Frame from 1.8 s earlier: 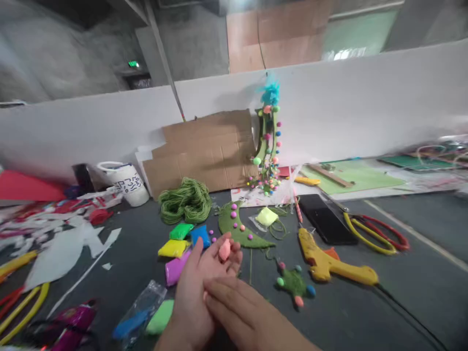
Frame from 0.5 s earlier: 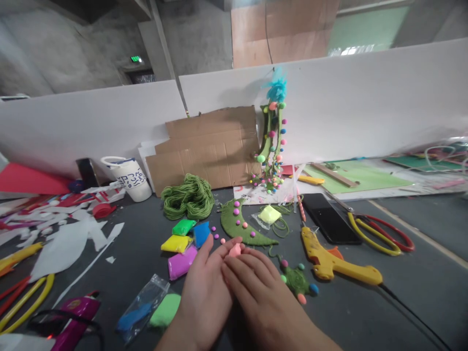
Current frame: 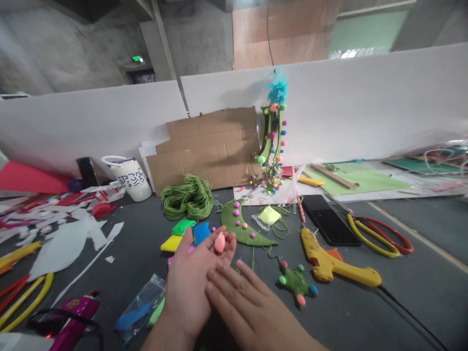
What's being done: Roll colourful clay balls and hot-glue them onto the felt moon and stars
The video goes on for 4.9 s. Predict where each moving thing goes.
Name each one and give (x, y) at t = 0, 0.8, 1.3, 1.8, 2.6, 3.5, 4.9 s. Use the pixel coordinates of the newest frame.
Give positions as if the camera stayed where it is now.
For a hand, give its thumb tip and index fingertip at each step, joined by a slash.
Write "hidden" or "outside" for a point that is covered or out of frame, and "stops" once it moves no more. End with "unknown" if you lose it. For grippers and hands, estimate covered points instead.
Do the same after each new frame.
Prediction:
pink clay lump: (220, 243) (229, 251) (224, 250) (227, 248) (227, 252) (226, 254) (191, 235)
small pink clay ball: hidden hidden hidden (216, 279) hidden (217, 287) (238, 246)
left hand: (198, 230)/(224, 228) (205, 232)/(229, 235) (207, 236)/(228, 237) (211, 236)/(231, 236) (208, 235)/(228, 237) (211, 236)/(231, 236) (175, 226)/(192, 221)
right hand: (215, 333)/(204, 291) (211, 350)/(205, 284) (216, 333)/(203, 294) (222, 330)/(216, 278) (212, 338)/(204, 288) (218, 322)/(216, 286) (242, 250)/(236, 251)

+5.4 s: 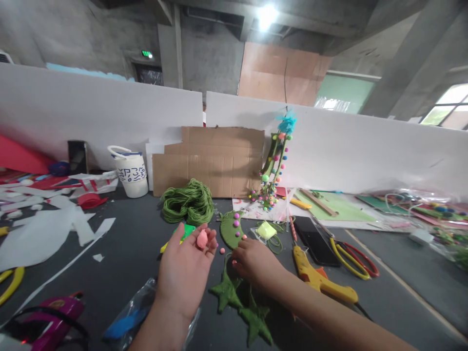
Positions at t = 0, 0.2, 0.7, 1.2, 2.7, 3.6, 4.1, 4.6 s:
pink clay lump: (202, 238) (201, 239) (218, 245) (255, 267) (242, 261) (244, 256) (245, 254) (253, 255)
left hand: (188, 226)/(202, 225) (194, 229)/(204, 224) (219, 234)/(225, 236) (256, 258)/(252, 261) (243, 245)/(246, 251) unknown
right hand: (233, 265)/(235, 261) (233, 266)/(235, 262) (244, 240)/(238, 240) (253, 270)/(252, 268) (273, 247)/(271, 256) (230, 325)/(231, 260) (221, 309)/(214, 266) (216, 319)/(211, 273)

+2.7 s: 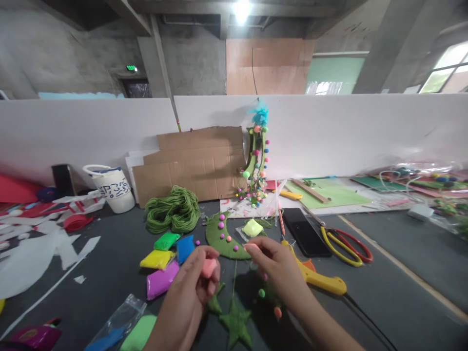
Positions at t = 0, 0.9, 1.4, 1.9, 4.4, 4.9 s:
pink clay lump: (209, 268) (211, 263) (213, 260) (223, 260) hidden (219, 266)
right hand: (247, 248)/(245, 258) (189, 340)/(192, 269) (184, 322)/(175, 278) (179, 334)/(175, 286) (181, 334)/(182, 273) (180, 337)/(173, 287)

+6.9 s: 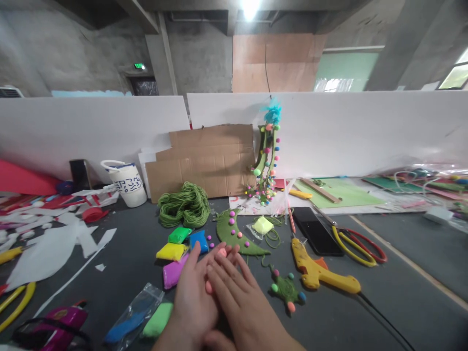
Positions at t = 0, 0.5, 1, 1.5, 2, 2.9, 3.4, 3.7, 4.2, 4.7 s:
pink clay lump: (222, 253) (212, 249) (222, 257) (220, 261) (189, 243) (180, 240) (220, 250) (236, 270) (246, 262) (247, 270)
pink clay ball: (209, 287) (209, 289) (209, 292) (221, 286) (228, 225) (210, 230) stops
left hand: (202, 252)/(220, 240) (206, 243)/(222, 241) (209, 245)/(227, 245) (214, 254)/(228, 246) (174, 238)/(190, 228) (170, 235)/(183, 228) (221, 248)/(215, 227) (234, 257)/(230, 238) (245, 257)/(248, 254) (249, 264)/(241, 260)
right hand: (199, 344)/(203, 278) (207, 330)/(199, 293) (207, 316)/(204, 282) (225, 286)/(222, 287) (225, 226)/(227, 228) (207, 230)/(206, 223) (222, 253)/(216, 249) (241, 275)/(236, 271) (246, 267)/(243, 270) (246, 276)/(242, 265)

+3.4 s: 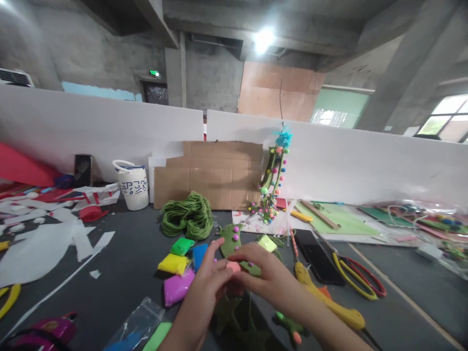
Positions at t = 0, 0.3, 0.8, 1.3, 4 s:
pink clay lump: (233, 267) (249, 290) (258, 282) (260, 291) (262, 285)
left hand: (237, 264)/(225, 242) (249, 276)/(240, 254) (258, 277)/(257, 273) (264, 285)/(253, 280) (221, 268)/(252, 266)
right hand: (235, 270)/(228, 265) (253, 297)/(250, 291) (259, 288)/(255, 291) (258, 298)/(255, 286) outside/(209, 292)

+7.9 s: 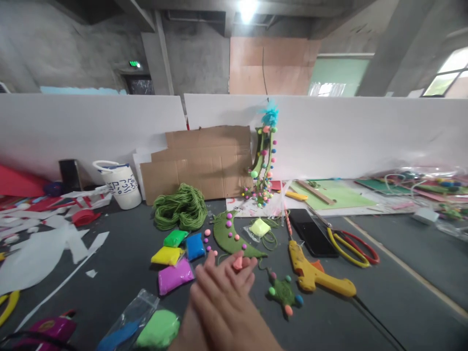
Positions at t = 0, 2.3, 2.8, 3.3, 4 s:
pink clay lump: (238, 263) hidden (206, 237) hidden hidden
right hand: (196, 332)/(185, 286) (175, 297)/(177, 244) (162, 334)/(169, 254) (162, 327)/(166, 256) (196, 299)/(192, 240)

